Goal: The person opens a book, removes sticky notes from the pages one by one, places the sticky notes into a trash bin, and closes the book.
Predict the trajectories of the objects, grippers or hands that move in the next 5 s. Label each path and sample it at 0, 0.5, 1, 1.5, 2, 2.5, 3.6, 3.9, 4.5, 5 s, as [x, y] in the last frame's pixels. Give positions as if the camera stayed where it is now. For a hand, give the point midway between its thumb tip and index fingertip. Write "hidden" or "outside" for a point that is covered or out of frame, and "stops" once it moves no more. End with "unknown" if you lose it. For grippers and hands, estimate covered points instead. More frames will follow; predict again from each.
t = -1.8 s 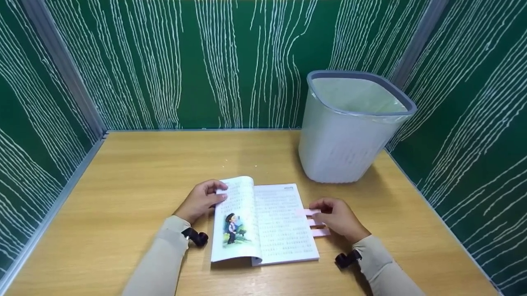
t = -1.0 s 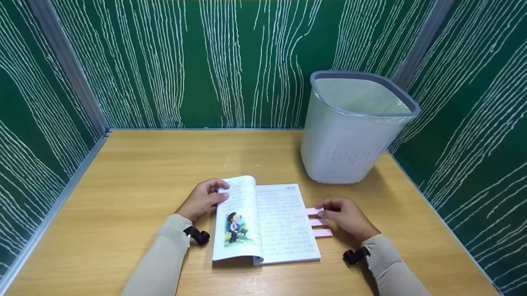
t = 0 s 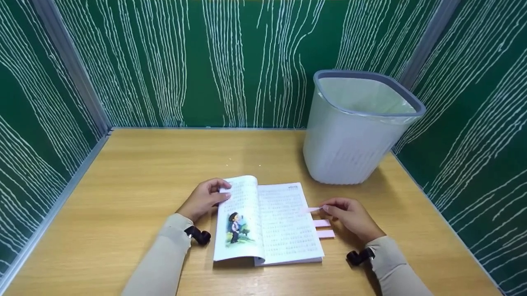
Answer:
pink sticky note strip: [313, 210] [313, 209] [313, 209] [313, 209] [313, 208] [313, 208] [315, 204] [315, 202] [317, 197] [319, 185]
right hand: [332, 205] [333, 204] [333, 203] [333, 204] [333, 204] [333, 204] [335, 202] [336, 200] [339, 199] [341, 188]

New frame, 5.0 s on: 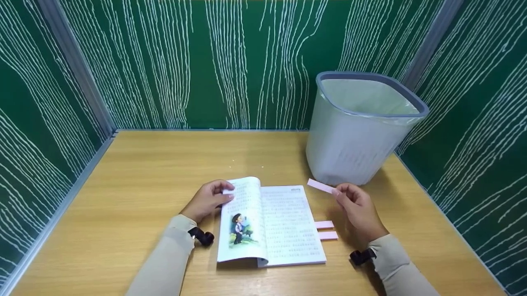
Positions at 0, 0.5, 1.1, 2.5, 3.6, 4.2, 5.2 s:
pink sticky note strip: [322, 187] [340, 169] [350, 151] [369, 106] [372, 106] hidden hidden
right hand: [344, 190] [362, 176] [373, 158] [394, 113] [395, 101] [394, 101] [352, 158]

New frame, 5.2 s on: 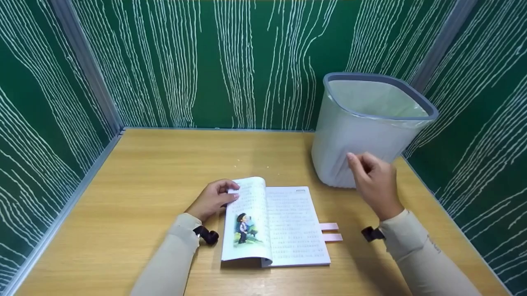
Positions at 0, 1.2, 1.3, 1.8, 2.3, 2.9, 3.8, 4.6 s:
right hand: [359, 161] [328, 214] [330, 215] [334, 215] [334, 215] [328, 215] [281, 245] [293, 243]

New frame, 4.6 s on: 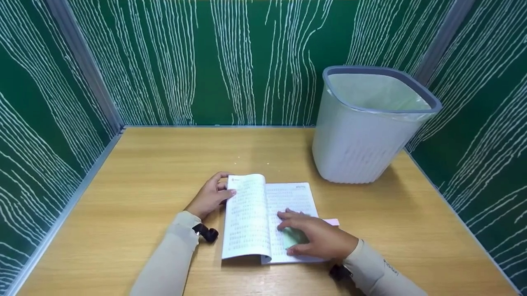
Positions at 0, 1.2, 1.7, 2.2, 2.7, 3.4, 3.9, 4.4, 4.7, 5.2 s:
green square sticky note: [294, 238] [300, 233] [301, 229] [303, 226] [306, 222] [309, 213] [310, 201] [320, 177] [320, 169] [323, 155]
right hand: [294, 240] [308, 222] [310, 220] [311, 215] [316, 210] [323, 200] [328, 188] [341, 168] [344, 161] [350, 154]

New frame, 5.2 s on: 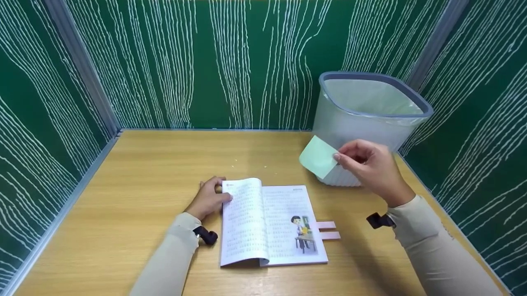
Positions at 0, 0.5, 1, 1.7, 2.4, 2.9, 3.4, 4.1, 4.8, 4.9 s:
green square sticky note: [319, 157] [324, 145] [337, 131] [351, 118] [365, 98] [370, 96] [372, 95] [383, 92] [383, 97] [383, 97]
right hand: [347, 156] [354, 145] [366, 133] [380, 122] [394, 102] [398, 99] [403, 99] [410, 95] [407, 102] [407, 102]

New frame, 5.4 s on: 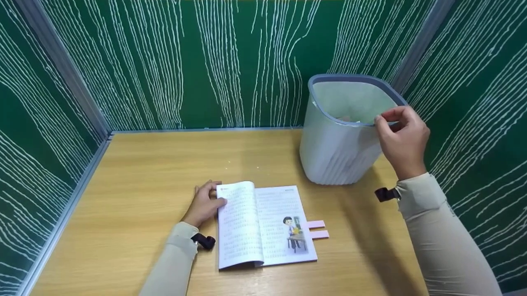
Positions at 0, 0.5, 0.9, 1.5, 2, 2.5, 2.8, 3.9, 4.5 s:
right hand: [390, 114] [381, 130] [357, 155] [327, 193] [327, 206] [322, 216] [321, 217] [326, 223] [328, 224]

